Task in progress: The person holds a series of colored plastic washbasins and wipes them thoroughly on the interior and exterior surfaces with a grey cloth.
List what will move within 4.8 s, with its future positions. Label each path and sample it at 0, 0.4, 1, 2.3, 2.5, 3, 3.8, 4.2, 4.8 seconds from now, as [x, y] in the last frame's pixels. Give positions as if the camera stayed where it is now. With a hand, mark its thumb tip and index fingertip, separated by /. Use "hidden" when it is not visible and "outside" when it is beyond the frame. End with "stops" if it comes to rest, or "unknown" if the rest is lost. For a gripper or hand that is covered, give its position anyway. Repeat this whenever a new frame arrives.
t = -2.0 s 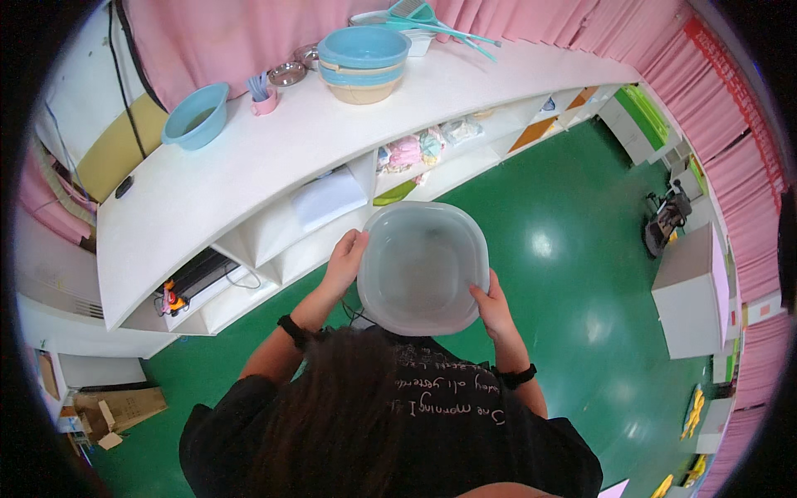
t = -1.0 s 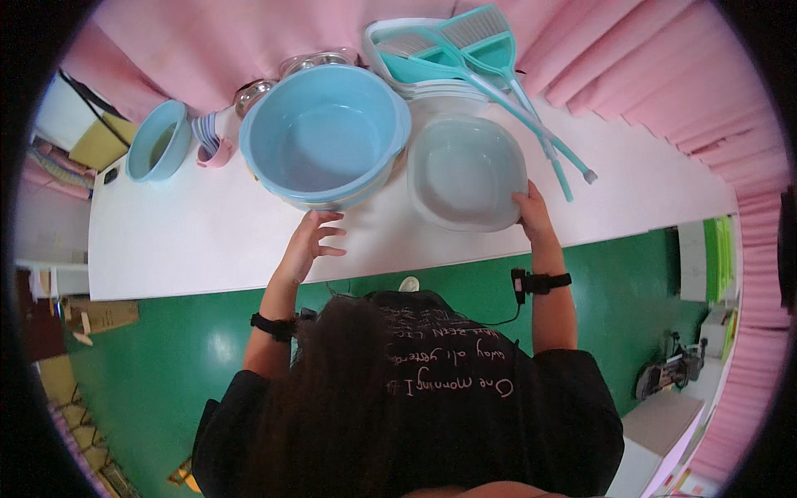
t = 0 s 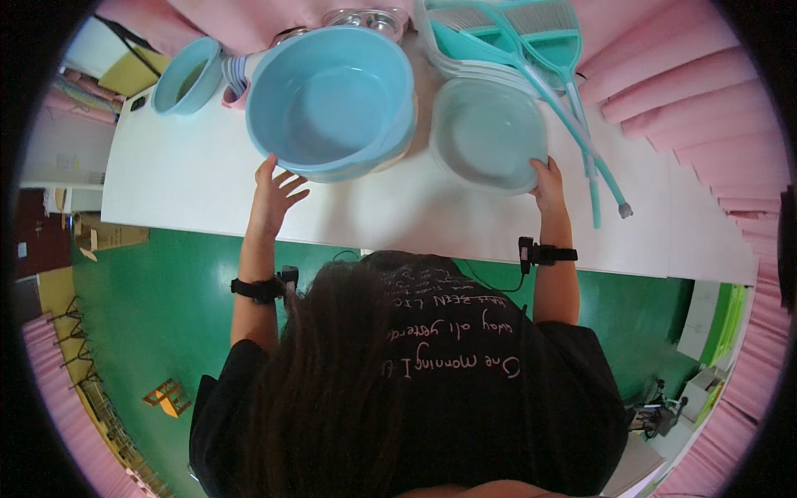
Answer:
round light blue washbasin: [331, 100] [291, 150] [303, 150] [208, 405] [203, 428] [173, 425] [150, 446] [141, 445] [149, 460]
stack of blue and beige washbasins: [341, 137] [315, 169] [320, 165] [217, 392] [209, 416] [178, 418] [151, 443] [142, 442] [147, 457]
left hand: [271, 157]/[277, 161] [246, 201]/[252, 183] [229, 121]/[259, 116] [228, 428]/[228, 415] [229, 446]/[230, 435] [199, 444]/[205, 437] [171, 460]/[177, 457] [156, 459]/[162, 456] [162, 472]/[169, 469]
right hand: [531, 161]/[534, 154] [494, 145]/[499, 134] [374, 186]/[395, 163] [198, 336]/[201, 321] [182, 370]/[182, 356] [153, 383]/[157, 374] [131, 422]/[135, 417] [124, 422]/[129, 419] [134, 447]/[139, 446]

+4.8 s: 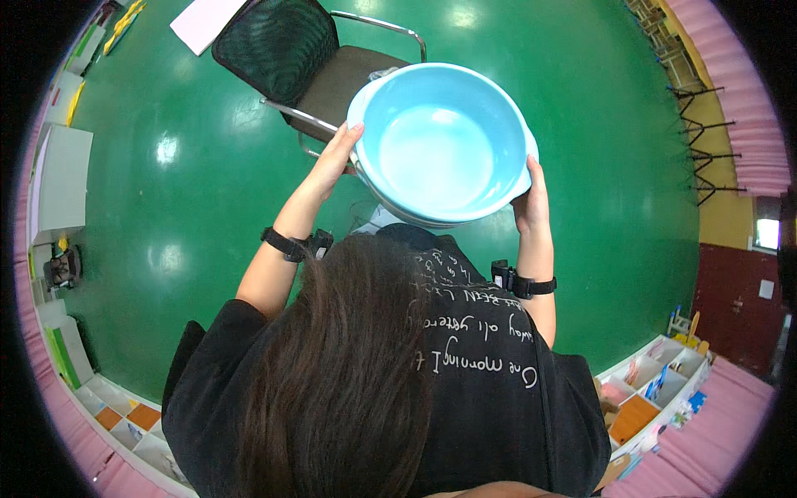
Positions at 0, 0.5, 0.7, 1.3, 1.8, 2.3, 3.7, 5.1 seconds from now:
round light blue washbasin: [442, 142] [433, 40] [403, 32] [341, 76] [335, 79] [336, 77] [321, 64] [325, 58]
stack of blue and beige washbasins: [437, 168] [433, 44] [407, 31] [355, 59] [348, 61] [370, 73] stops
grey-blue cloth: [381, 73] [381, 73] [381, 73] [381, 73] [381, 73] [389, 91] [389, 92] [396, 81]
left hand: [358, 126]/[362, 122] [364, 31]/[365, 42] [338, 40]/[342, 48] [313, 110]/[308, 121] [313, 104]/[307, 114] [380, 109]/[373, 111] [314, 88]/[302, 99] [299, 79]/[298, 86]
right hand: [532, 158]/[515, 154] [506, 31]/[493, 40] [463, 6]/[455, 18] [366, 39]/[361, 41] [356, 39]/[351, 41] [390, 83]/[375, 70] [398, 92]/[382, 82] [401, 77]/[387, 72]

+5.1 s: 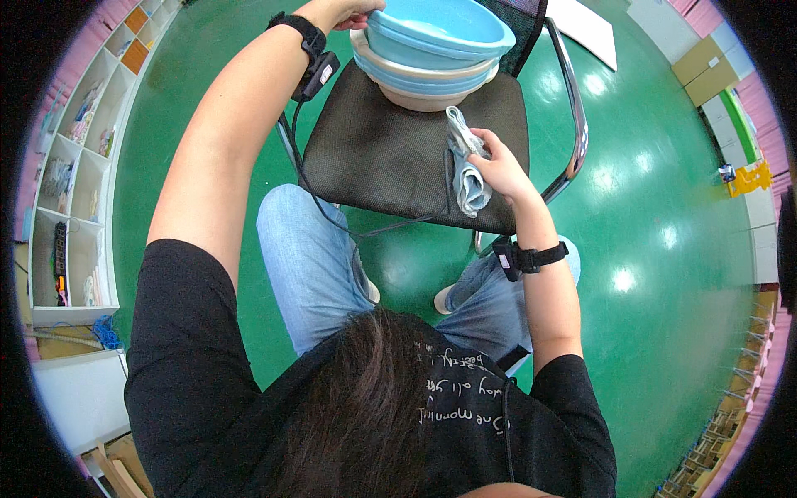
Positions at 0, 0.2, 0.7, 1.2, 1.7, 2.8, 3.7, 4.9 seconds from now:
round light blue washbasin: [440, 27] [436, 29] [434, 28] [396, 37] [411, 172] [438, 168] [444, 174] [469, 177]
grey-blue cloth: [467, 163] [466, 163] [469, 163] [546, 130] [536, 178] [458, 169] [413, 221] [462, 225]
left hand: [380, 5]/[373, 14] [369, 9]/[363, 20] [375, 6]/[357, 15] [318, 56]/[326, 55] [327, 186]/[340, 182] [389, 158]/[386, 129] [387, 147]/[395, 132] [422, 143]/[421, 110]
right hand: [467, 156]/[469, 133] [467, 157]/[467, 134] [471, 157]/[472, 134] [554, 129]/[565, 112] [538, 179]/[537, 159] [459, 162]/[471, 144] [429, 231]/[406, 213] [467, 221]/[460, 203]

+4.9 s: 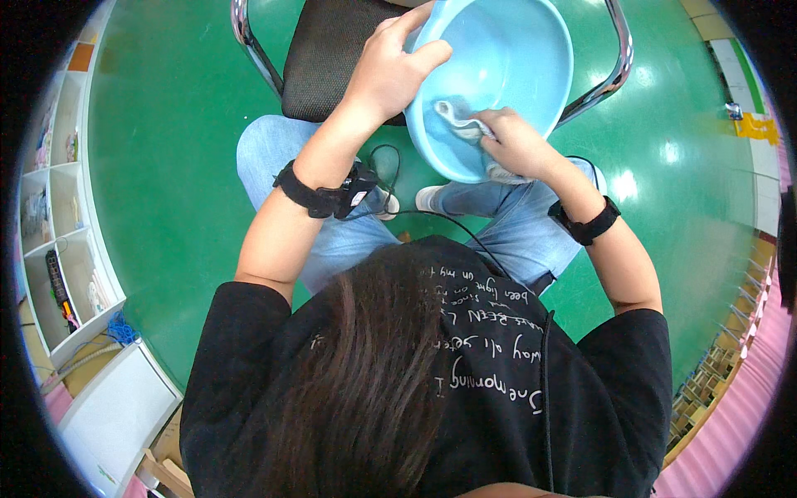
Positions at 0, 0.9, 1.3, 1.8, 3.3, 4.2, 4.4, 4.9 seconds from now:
grey-blue cloth: [479, 137] [527, 73] [464, 140] [511, 79] [485, 62] [464, 117] [482, 93] [485, 52]
left hand: [436, 47]/[430, 10] [439, 43]/[438, 19] [458, 33]/outside [437, 42]/[438, 16] [422, 72]/[417, 35] [421, 51]/[424, 36] [421, 63]/[424, 38] [414, 71]/[416, 46]
right hand: [487, 133]/[477, 113] [544, 84]/[529, 61] [467, 150]/[449, 120] [534, 96]/[520, 73] [497, 67]/[499, 36] [478, 138]/[461, 127] [499, 116]/[494, 94] [470, 73]/[497, 35]

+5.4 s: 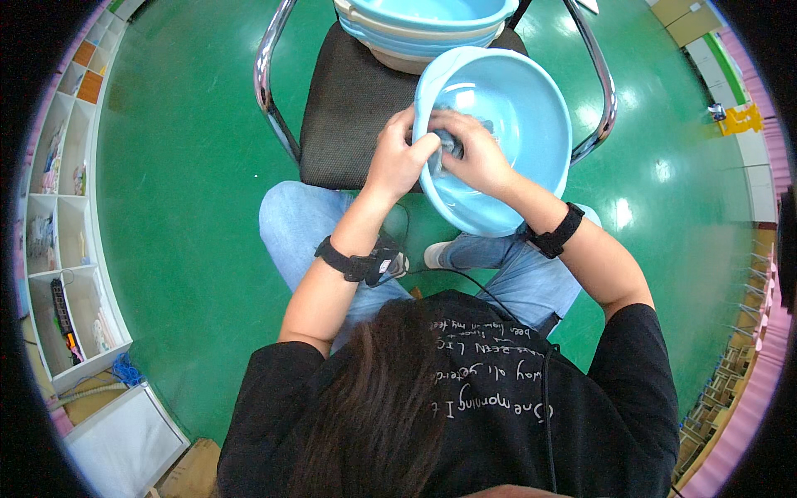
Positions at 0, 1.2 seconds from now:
grey-blue cloth: [452, 141] [487, 151]
left hand: [429, 138]/[431, 119] [462, 139]/[468, 79]
right hand: [446, 150]/[435, 125] [484, 177]/[484, 140]

